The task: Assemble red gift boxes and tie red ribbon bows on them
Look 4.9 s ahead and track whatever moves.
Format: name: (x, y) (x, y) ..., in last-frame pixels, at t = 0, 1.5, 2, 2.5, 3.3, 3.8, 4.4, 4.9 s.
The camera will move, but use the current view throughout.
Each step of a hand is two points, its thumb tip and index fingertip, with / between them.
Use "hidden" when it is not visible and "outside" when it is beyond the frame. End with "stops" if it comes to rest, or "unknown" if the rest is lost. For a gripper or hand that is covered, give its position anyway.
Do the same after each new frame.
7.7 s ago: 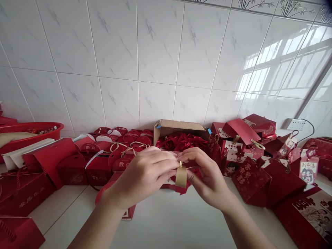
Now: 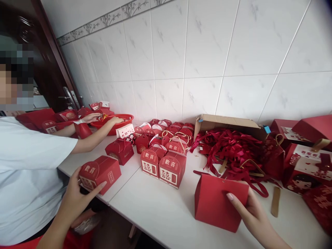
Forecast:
plain red gift box: (220, 202) (219, 199) (220, 201) (221, 201) (218, 200) (220, 201) (227, 208) (245, 215)
gift box with cartoon wedding couple: (126, 133) hidden (52, 146) (97, 163) (105, 154) (117, 145) (151, 132) (210, 151)
red double-happiness box with arched top: (100, 174) (137, 152) stops
right hand: (229, 191)/(228, 189) (229, 194)/(228, 189) (230, 197)/(229, 192) (230, 198)/(228, 190) (230, 195)/(228, 191) (228, 196)/(227, 189) (237, 194)/(232, 192) (244, 199)/(239, 195)

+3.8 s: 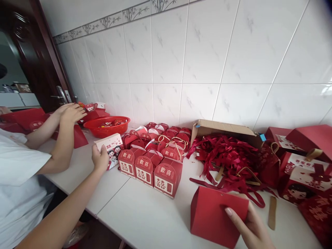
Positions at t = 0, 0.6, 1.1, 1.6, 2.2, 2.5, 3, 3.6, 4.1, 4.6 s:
plain red gift box: (218, 216) (225, 226) (243, 235) (245, 229) (238, 210) (239, 207) (232, 190) (225, 180) stops
gift box with cartoon wedding couple: (110, 151) (145, 141) (208, 161) (201, 159) (202, 149) stops
gold strap handle: hidden hidden hidden hidden hidden hidden hidden (256, 147) (258, 146) (269, 155)
left hand: (105, 144)/(101, 142) (135, 128)/(134, 118) (205, 148)/(197, 150) (198, 149)/(193, 139) (226, 189)/(224, 190) (226, 188)/(228, 189) (222, 175)/(221, 176) (223, 154)/(213, 142) (256, 172)/(259, 171) (264, 178)/(281, 186)
right hand: (226, 209)/(224, 201) (235, 208)/(230, 206) (243, 215)/(238, 209) (245, 210)/(240, 207) (241, 206)/(239, 201) (245, 165)/(242, 174) (238, 164)/(240, 167) (263, 151)/(263, 154) (268, 170)/(251, 168) (275, 182)/(254, 182)

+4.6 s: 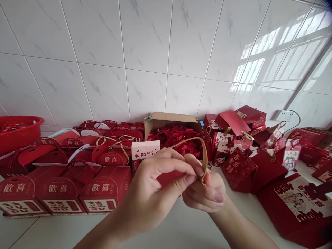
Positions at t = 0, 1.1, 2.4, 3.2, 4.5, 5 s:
plain red gift box: (169, 180) (169, 180) (173, 176) (173, 177) (231, 195) (192, 184)
gold strap handle: (198, 147) (192, 135) hidden (190, 142) (266, 155) (178, 169)
left hand: (194, 174)/(205, 180) (164, 168)/(161, 156) (170, 159)/(170, 154) (171, 150)/(172, 154) unknown
right hand: (203, 174)/(191, 175) (187, 142)/(188, 144) unknown

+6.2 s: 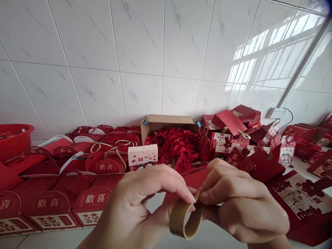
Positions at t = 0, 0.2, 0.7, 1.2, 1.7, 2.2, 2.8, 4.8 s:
plain red gift box: (189, 185) (191, 182) (192, 178) (195, 173) (195, 174) (196, 173) (181, 164) hidden
gold strap handle: (186, 219) (185, 209) (187, 197) (197, 212) (192, 225) (199, 217) (183, 176) hidden
left hand: (186, 201)/(192, 207) (187, 198)/(192, 198) (183, 185)/(195, 187) (191, 193)/(207, 201) (186, 213)/(200, 224) (186, 215)/(204, 183) (172, 167)/(185, 168) (127, 147)/(124, 135)
right hand: (204, 209)/(220, 229) (206, 207)/(218, 228) (206, 203)/(211, 221) (206, 193)/(211, 209) (208, 196)/(203, 197) (212, 190)/(210, 197) (190, 168)/(184, 164) unknown

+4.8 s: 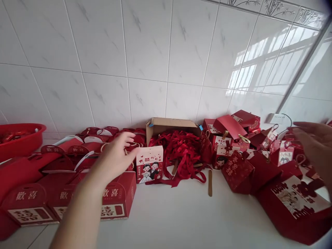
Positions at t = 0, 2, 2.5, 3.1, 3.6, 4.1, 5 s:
gift box with cartoon wedding couple: (149, 165) hidden hidden (171, 181) (175, 180) stops
small red flower-shaped ornament: hidden hidden hidden hidden hidden (192, 168) (188, 182)

